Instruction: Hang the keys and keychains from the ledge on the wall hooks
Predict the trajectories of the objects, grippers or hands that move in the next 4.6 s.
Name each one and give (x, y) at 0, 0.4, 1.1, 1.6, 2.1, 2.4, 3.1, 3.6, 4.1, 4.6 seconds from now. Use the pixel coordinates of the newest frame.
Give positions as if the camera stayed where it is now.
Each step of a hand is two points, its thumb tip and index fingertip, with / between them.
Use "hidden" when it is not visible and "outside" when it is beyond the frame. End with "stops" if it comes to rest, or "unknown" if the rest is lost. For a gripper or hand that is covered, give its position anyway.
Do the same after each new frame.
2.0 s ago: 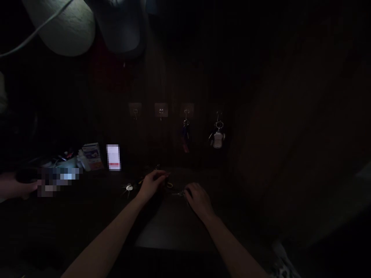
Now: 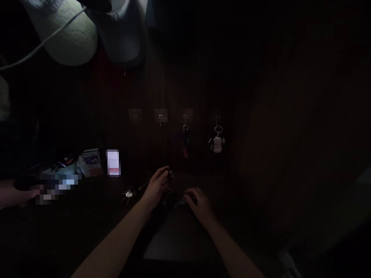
small dark key: (170, 177) (158, 149) (161, 139) (160, 133) (161, 130) stops
left hand: (169, 172)/(169, 168) (161, 142)/(158, 135) (160, 129)/(156, 128) (160, 131)/(157, 131) (161, 139)/(158, 138) (160, 147)/(157, 145) (145, 173)/(143, 172) (131, 186)/(130, 183) (140, 199)/(147, 192) (150, 204)/(156, 196)
right hand: (186, 195)/(184, 194) (186, 195)/(185, 196) (187, 194)/(185, 198) (187, 194)/(185, 199) (187, 193)/(185, 198) (187, 194)/(185, 198) (186, 195)/(184, 199) stops

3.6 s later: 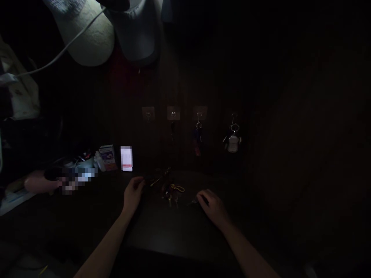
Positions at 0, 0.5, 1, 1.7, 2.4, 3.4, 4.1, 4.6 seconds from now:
key with yellow loop: (177, 188) (177, 188) (177, 188) (177, 188) (177, 188) (181, 190) (185, 190) (182, 184)
silver keys on a ring: (194, 202) (192, 202) (192, 202) (192, 202) (193, 202) (195, 211) (199, 204) (199, 204)
left hand: (144, 182)/(143, 179) (152, 195)/(159, 188) (162, 201)/(168, 193) (160, 186)/(163, 184) (168, 192)/(172, 188) (170, 196)/(174, 189) (180, 196)/(183, 189) (180, 181)/(181, 184)
right hand: (198, 195)/(196, 199) (198, 196)/(196, 200) (198, 196)/(196, 201) (198, 196)/(196, 201) (198, 196)/(196, 200) (195, 202)/(193, 201) (201, 196)/(199, 196) (201, 195)/(198, 196)

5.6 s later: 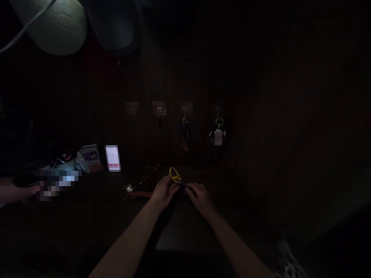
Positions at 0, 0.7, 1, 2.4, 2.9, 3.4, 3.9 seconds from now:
key with yellow loop: (176, 178) (175, 179) (175, 175) (161, 124) (160, 123) (160, 127) (160, 127)
left hand: (173, 175)/(176, 175) (174, 173)/(174, 177) (172, 165)/(173, 169) (162, 121)/(161, 118) (161, 126)/(157, 125) (161, 136)/(156, 133) (163, 161)/(162, 159)
right hand: (186, 189)/(183, 188) (188, 186)/(185, 199) (187, 187)/(184, 199) (186, 188)/(185, 199) (186, 188)/(185, 199) (188, 185)/(187, 196) (191, 183)/(189, 193)

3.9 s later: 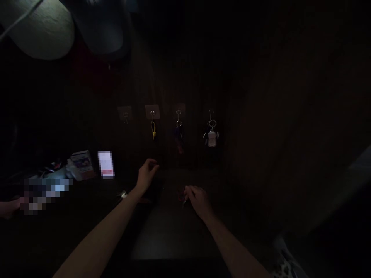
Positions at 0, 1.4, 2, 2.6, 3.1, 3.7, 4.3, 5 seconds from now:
single metal key: hidden hidden (176, 189) (176, 188) (171, 191) (169, 188) (152, 153) (153, 130)
left hand: (158, 165)/(157, 163) (166, 196)/(168, 197) (172, 182)/(171, 182) (163, 183)/(163, 182) (161, 183)/(161, 182) (160, 178)/(159, 177) (150, 146)/(148, 141) (152, 123)/(149, 118)
right hand: (186, 186)/(185, 196) (186, 187)/(185, 197) (181, 195)/(177, 190) (183, 188)/(183, 200) (180, 193)/(180, 197) (179, 196)/(179, 194) (180, 195)/(179, 196) (181, 195)/(179, 198)

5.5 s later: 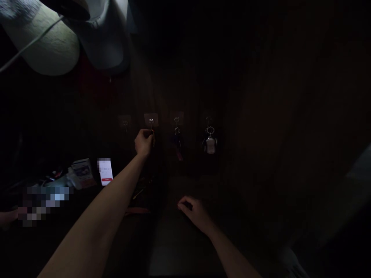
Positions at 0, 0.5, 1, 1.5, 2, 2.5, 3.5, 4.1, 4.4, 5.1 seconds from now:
key with red cord loop: hidden hidden hidden (178, 206) (178, 206) (177, 205) (172, 203) (167, 204) (166, 203) (168, 195)
silver keys on a ring: hidden hidden hidden (183, 210) (184, 209) (186, 208) (180, 219) (179, 210) (179, 208) (179, 205)
left hand: (152, 136)/(151, 132) (154, 152)/(155, 148) (162, 185)/(166, 179) (168, 206)/(175, 198) (175, 208)/(178, 203) (171, 203)/(173, 203) (165, 196)/(167, 194) (157, 193)/(159, 192) (156, 193)/(158, 192) (160, 183)/(159, 178)
right hand: (180, 204)/(178, 207) (180, 204)/(178, 208) (180, 202)/(179, 207) (186, 196)/(185, 199) (188, 194)/(187, 198) (188, 195)/(186, 197) (177, 209)/(174, 208) (180, 206)/(175, 198) (178, 211)/(176, 197) (180, 198)/(182, 200)

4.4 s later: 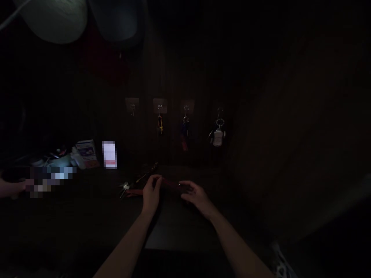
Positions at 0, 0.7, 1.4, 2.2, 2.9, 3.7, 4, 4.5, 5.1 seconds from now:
key with red cord loop: (171, 188) (174, 180) (159, 146) (159, 124) stops
silver keys on a ring: (183, 194) (183, 191) hidden hidden hidden (196, 195) stops
left hand: (161, 178)/(162, 178) (166, 169)/(164, 164) (157, 133)/(158, 130) (158, 114)/(161, 111) (162, 124)/(161, 115) (159, 141)/(156, 135) (159, 153)/(157, 149) (158, 175)/(158, 170) (155, 202)/(160, 196)
right hand: (182, 196)/(180, 184) (184, 185)/(185, 187) (184, 185)/(184, 188) (183, 187)/(183, 191) (183, 187)/(183, 191) (194, 178)/(193, 181) (200, 176)/(200, 179) (206, 177)/(205, 176) (204, 178)/(203, 176)

